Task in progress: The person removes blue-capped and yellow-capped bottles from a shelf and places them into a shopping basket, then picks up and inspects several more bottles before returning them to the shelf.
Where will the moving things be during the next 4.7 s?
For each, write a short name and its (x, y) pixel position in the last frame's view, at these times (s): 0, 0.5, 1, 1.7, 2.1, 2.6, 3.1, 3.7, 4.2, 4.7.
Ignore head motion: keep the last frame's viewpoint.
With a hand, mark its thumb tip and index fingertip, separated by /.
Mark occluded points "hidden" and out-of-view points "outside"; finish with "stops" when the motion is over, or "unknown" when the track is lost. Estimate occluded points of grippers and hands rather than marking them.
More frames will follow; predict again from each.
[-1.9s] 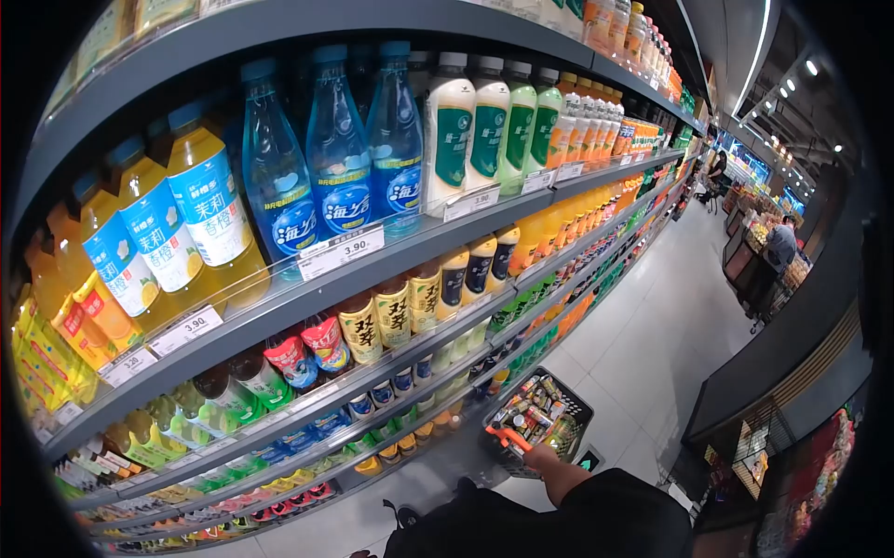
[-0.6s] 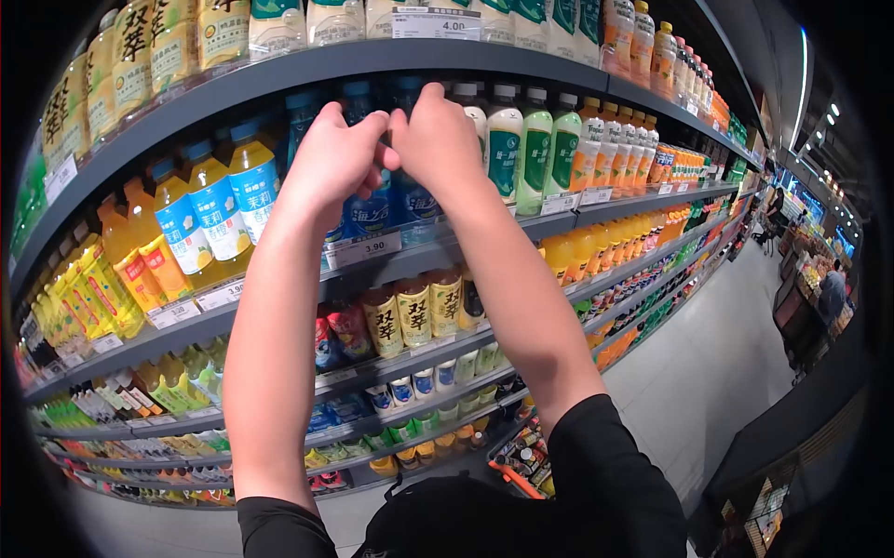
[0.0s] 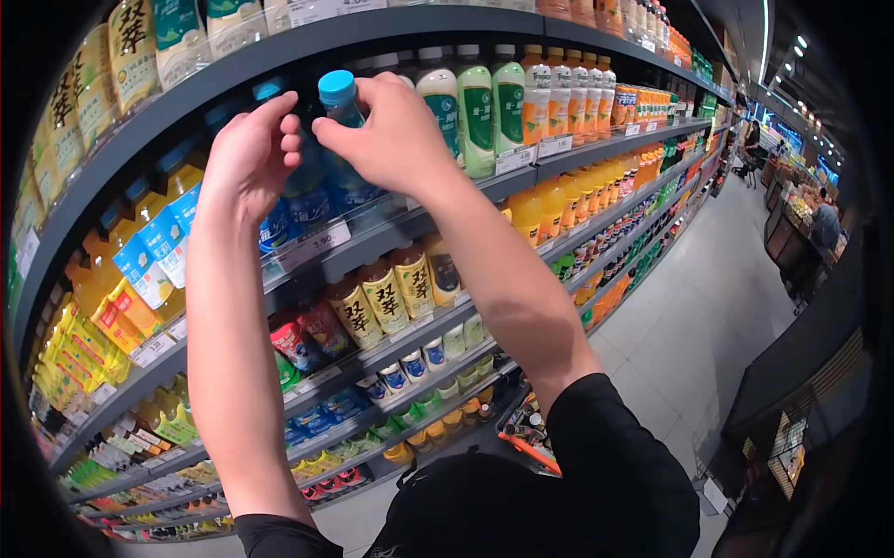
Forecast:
blue drink bottle: (352, 165) (422, 126) (559, 396) (562, 463) stops
blue drink bottle: (300, 188) (236, 188) (478, 401) (529, 427) (534, 442) (551, 446) (549, 459) stops
blue drink bottle: (274, 216) (274, 216) (274, 216) (274, 216) (274, 216) (274, 216) (274, 216) (274, 216) (250, 210) (259, 220)
blue-capped yellow juice bottle: (189, 209) (189, 209) (189, 209) (189, 209) (189, 209) (189, 209) (189, 209) (189, 209) (189, 209) (206, 240)
left hand: (291, 90)/(286, 107) (242, 198)/(235, 161) (503, 382)/(505, 361) (545, 412)/(544, 403) (544, 432)/(543, 424) (557, 442)/(561, 435) (525, 437)/(523, 436) (396, 421)/(397, 417) (173, 214)/(157, 203) (178, 177)/(177, 206)
right hand: (322, 130)/(341, 111) (486, 164)/(507, 113) (573, 377)/(577, 366) (577, 453)/(585, 457) (570, 457)/(573, 457) (566, 463)/(567, 466) (557, 463)/(562, 472) (458, 381)/(466, 383) (219, 149)/(251, 121) (265, 181)/(298, 148)

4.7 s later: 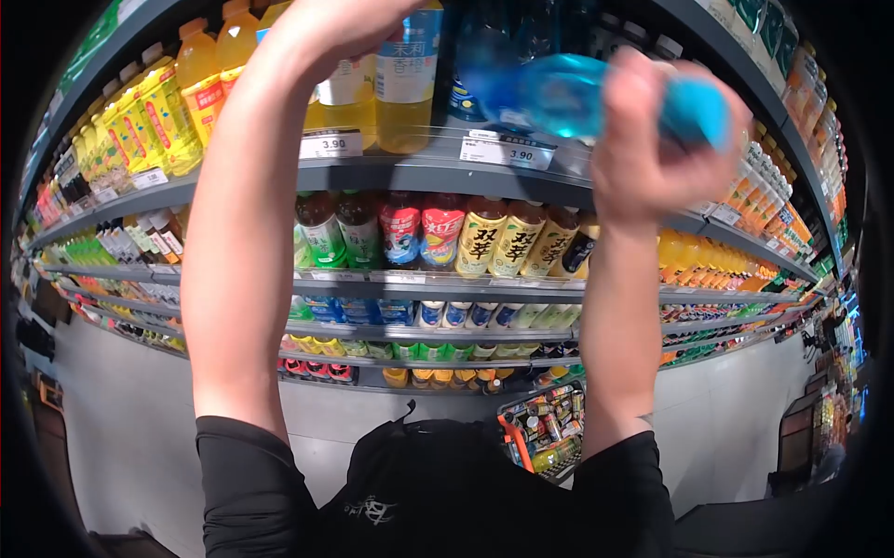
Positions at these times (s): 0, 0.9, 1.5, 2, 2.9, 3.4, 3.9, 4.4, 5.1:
black shopping basket with orange handle: (545, 432) (545, 432) (545, 432) (545, 432) (545, 432) (545, 432) (545, 432) (548, 431) (503, 453)
blue drink bottle: (580, 98) (540, 455) (528, 463) (533, 460) hidden hidden hidden hidden hidden
blue-capped yellow juice bottle: (407, 70) hidden hidden (292, 152) (557, 429) (533, 445) (516, 430) stops
left hand: outside/(405, 11) (464, 32)/(425, 26) outside (215, 291)/(165, 249) (488, 394)/(486, 382) (337, 470)/(338, 478) (355, 440)/(354, 445) (317, 427)/(319, 425) (278, 441)/(282, 442)
right hand: (629, 73)/(669, 78) (562, 452)/(561, 462) (528, 464)/(530, 466) (538, 432)/(544, 443) (552, 426)/(566, 425) (526, 443)/(539, 443) (508, 449)/(510, 455) (525, 449)/(514, 467) (466, 461)/(471, 462)

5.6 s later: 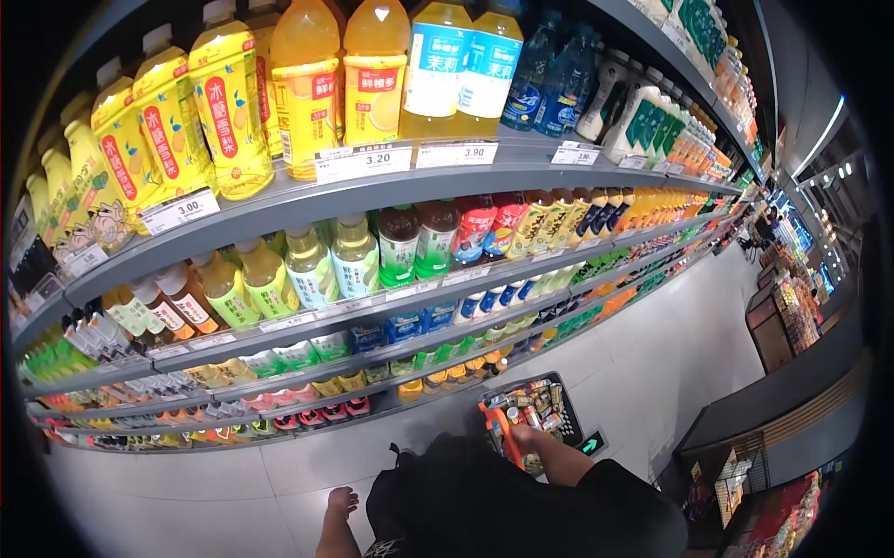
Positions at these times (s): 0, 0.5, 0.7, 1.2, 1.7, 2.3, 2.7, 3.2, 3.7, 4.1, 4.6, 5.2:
black shopping basket with orange handle: (531, 418) (524, 423) (524, 423) (524, 423) (524, 423) (524, 423) (524, 423) (524, 423) (524, 423) (524, 423) (536, 421) (512, 429)
blue-capped yellow juice bottle: (487, 73) (487, 73) (487, 73) (483, 79) (595, 96) (571, 389) (510, 445) (491, 448) stops
blue-capped yellow juice bottle: (436, 70) (436, 70) (436, 70) (422, 76) (452, 59) (519, 376) (498, 411) (476, 446) (506, 463) (505, 466) (510, 447) (510, 447)
left hand: (350, 486)/(353, 487) (410, 251)/(405, 243) (472, 27)/(431, 10) (485, 0)/(436, 1) (551, 11)/outside (565, 353)/(558, 336) (536, 404)/(532, 393) (526, 430)/(530, 422) (520, 426)/(514, 426) (514, 429)/(504, 430) (511, 430)/(502, 431) (465, 448)/(474, 441)
right hand: (506, 430)/(503, 444) (512, 192)/(522, 199) (524, 32)/(537, 32) (499, 12)/(517, 19) (684, 109)/(687, 89) (599, 360)/(612, 355) (538, 432)/(546, 440) (514, 427)/(509, 436) (518, 448)/(531, 458) (512, 458)/(525, 459) (504, 446)/(501, 456) (492, 459)/(481, 476)

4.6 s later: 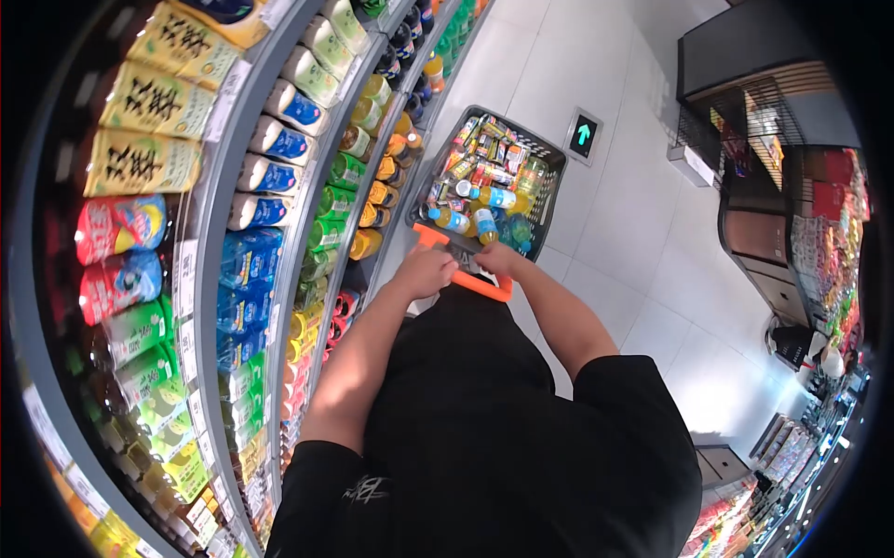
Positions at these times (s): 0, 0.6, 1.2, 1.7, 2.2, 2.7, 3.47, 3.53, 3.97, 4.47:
black shopping basket with orange handle: (490, 188) (465, 237) (448, 269) (445, 281) stops
orange juice bottle: hidden hidden hidden hidden hidden hidden hidden hidden outside (391, 333)
left hand: (453, 266)/(446, 270) (422, 331)/(425, 313) (349, 457)/(352, 454) (353, 442)/(356, 437) unknown
right hand: (474, 259)/(481, 267) (466, 302)/(473, 321) (437, 317)/(447, 315) unknown

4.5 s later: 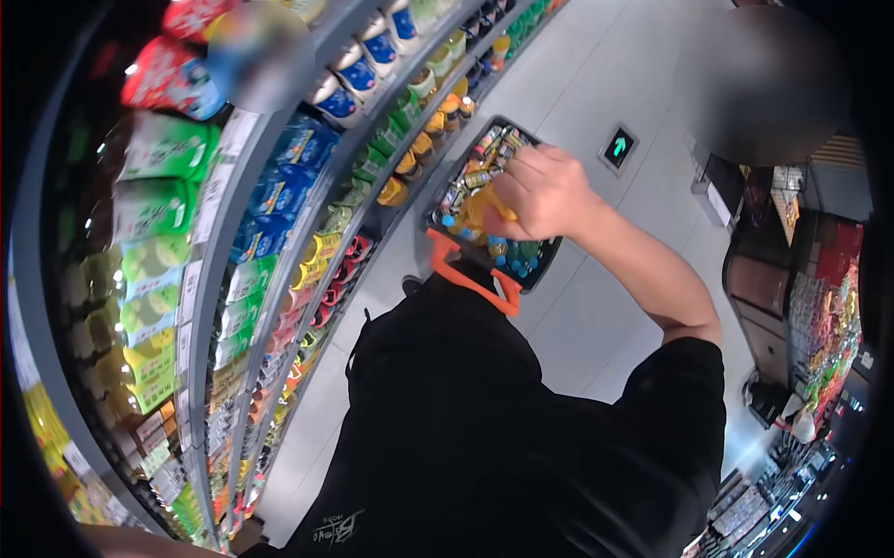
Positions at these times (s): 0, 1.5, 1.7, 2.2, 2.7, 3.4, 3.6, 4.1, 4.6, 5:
orange juice bottle: (485, 212) hidden hidden hidden hidden hidden hidden (500, 180) stops
white-capped yellow pear drink bottle: hidden hidden hidden hidden hidden (174, 423) (488, 207) (521, 252) (516, 221) (514, 211)
white-capped yellow pear drink bottle: hidden hidden hidden hidden hidden (196, 502) (242, 383) (332, 288) (404, 258) (487, 224)
right hand: (496, 202)/(518, 195) (433, 197)/(433, 192) (279, 283)/(280, 275) unknown

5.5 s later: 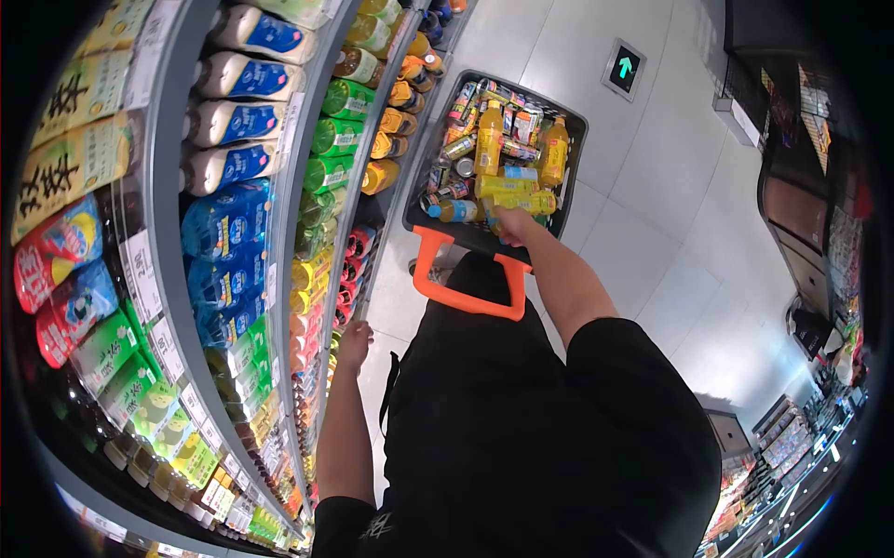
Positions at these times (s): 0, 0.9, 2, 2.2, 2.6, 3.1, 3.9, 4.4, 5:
left hand: (366, 323)/(368, 323) (218, 528)/(202, 532) outside outside outside/(195, 555) unknown
right hand: (490, 208)/(498, 225) (223, 555)/(216, 556) unknown

